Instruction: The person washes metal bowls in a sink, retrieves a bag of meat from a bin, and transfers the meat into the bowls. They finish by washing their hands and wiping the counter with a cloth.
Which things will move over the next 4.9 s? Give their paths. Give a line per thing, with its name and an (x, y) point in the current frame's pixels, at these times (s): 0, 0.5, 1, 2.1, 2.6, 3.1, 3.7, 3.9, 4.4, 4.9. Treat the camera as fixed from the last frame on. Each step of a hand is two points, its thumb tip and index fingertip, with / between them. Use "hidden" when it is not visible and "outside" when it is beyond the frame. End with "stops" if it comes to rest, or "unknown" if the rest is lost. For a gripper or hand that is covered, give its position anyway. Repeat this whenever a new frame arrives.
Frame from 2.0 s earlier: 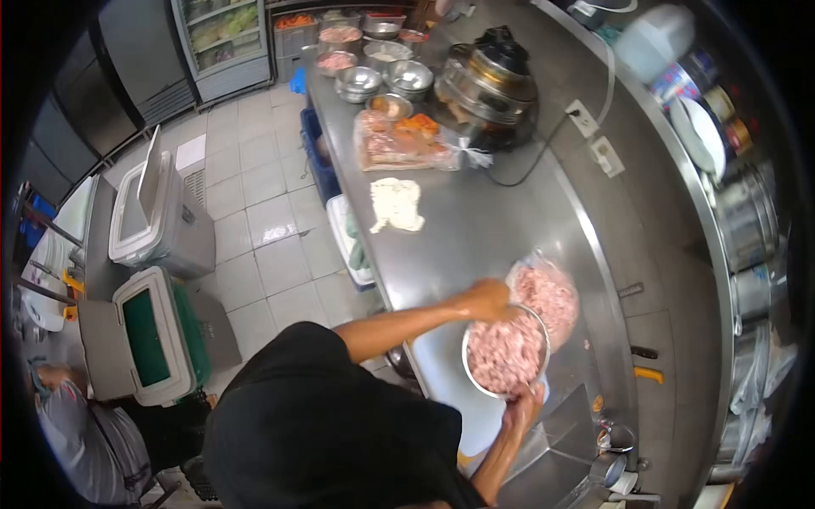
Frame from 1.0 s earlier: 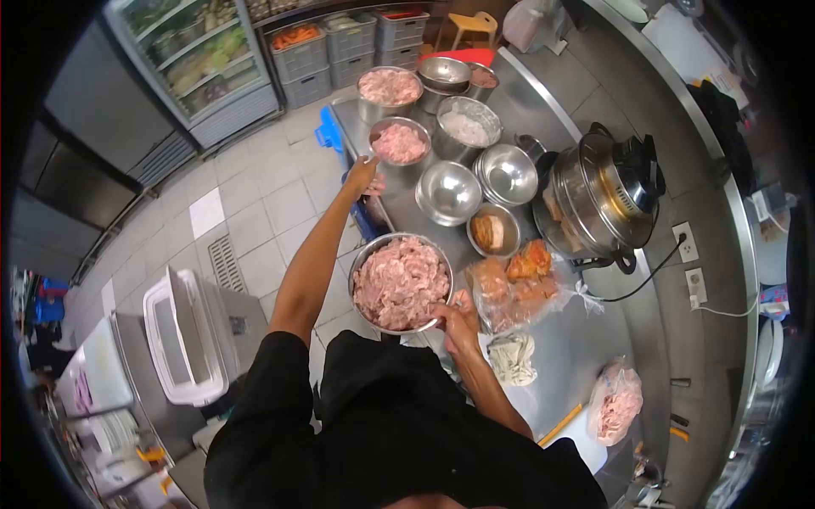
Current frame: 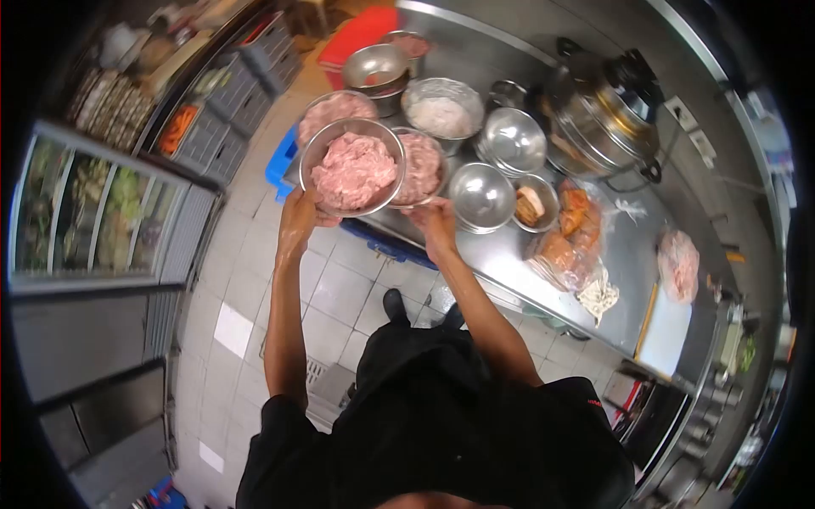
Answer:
large steel bowl of chopped meat: (418, 168) (396, 172) stops
small steel bowl of pink meat: (353, 168) (392, 146) stops
plastic bag of raw pink meat: (678, 266) (678, 266) (683, 262) (663, 310) (399, 303) (411, 253) (431, 230) (424, 228) (418, 232) hidden
dark blue cooler lid: hidden hidden hidden hidden hidden (368, 225) (368, 225) (368, 225) (377, 227) (404, 224)
left hand: (309, 186)/(320, 191) (346, 165)/(336, 165) (409, 289)/(393, 287) (388, 331)/(384, 332) (355, 368)/(356, 369) (409, 273)/(389, 266) (418, 265)/(413, 256) (372, 311)/(368, 305) (355, 323)/(354, 322) (380, 324)/(380, 324)
right hand: (420, 206)/(431, 197) (656, 275)/(672, 277) (701, 261)/(703, 259) (718, 284)/(715, 277) (428, 273)/(420, 274) (432, 217)/(427, 215) (440, 216)/(441, 214) (430, 222)/(433, 221) (448, 223)/(452, 220) (483, 224)/(490, 225)

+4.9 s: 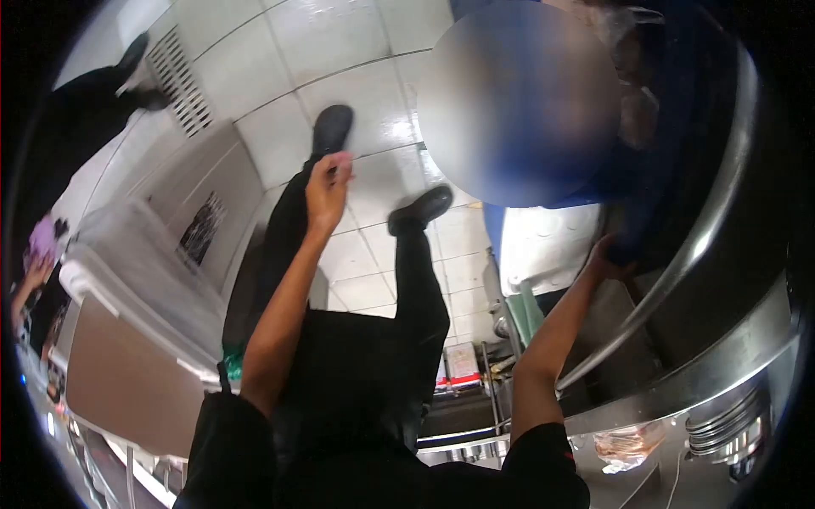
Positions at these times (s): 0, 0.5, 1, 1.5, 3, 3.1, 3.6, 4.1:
white wiping cloth: (583, 427) (583, 427) (583, 427) (583, 427) (635, 399) (621, 401) (651, 390) (571, 405)
dark blue cooler lid: (656, 146) (655, 321) (645, 304) hidden hidden hidden hidden hidden
left hand: (353, 163)/(353, 157) (248, 139)/(247, 124) (558, 189)/(591, 91) (551, 50)/(555, 17) (594, 459)/(598, 450) (595, 455)/(600, 445) (602, 441)/(607, 437) (552, 450)/(555, 447)
right hand: (643, 251)/(629, 240) (579, 281)/(561, 244) (551, 262)/(518, 240) (564, 244)/(567, 238) (631, 403)/(638, 403) (623, 402)/(625, 405) (649, 391)/(659, 389) (571, 403)/(570, 403)

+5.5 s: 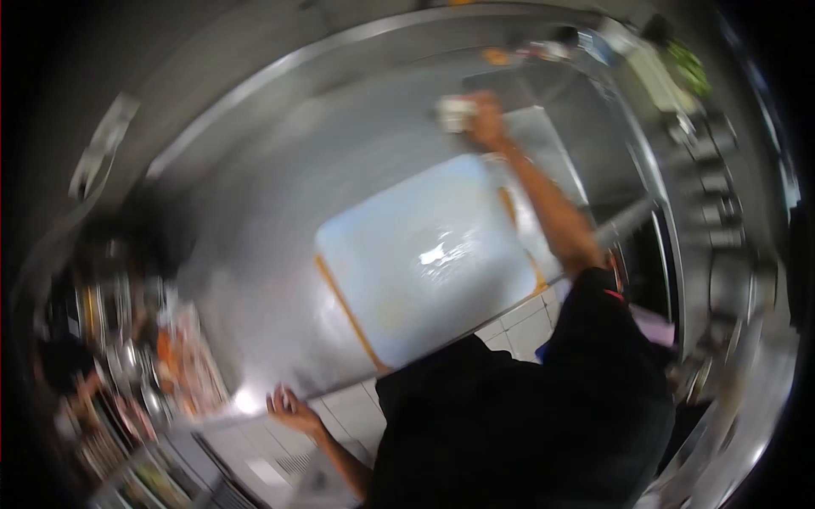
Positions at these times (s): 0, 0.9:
white wiping cloth: (455, 113) (425, 71)
right hand: (454, 115)/(453, 102) (484, 74)/(480, 75)

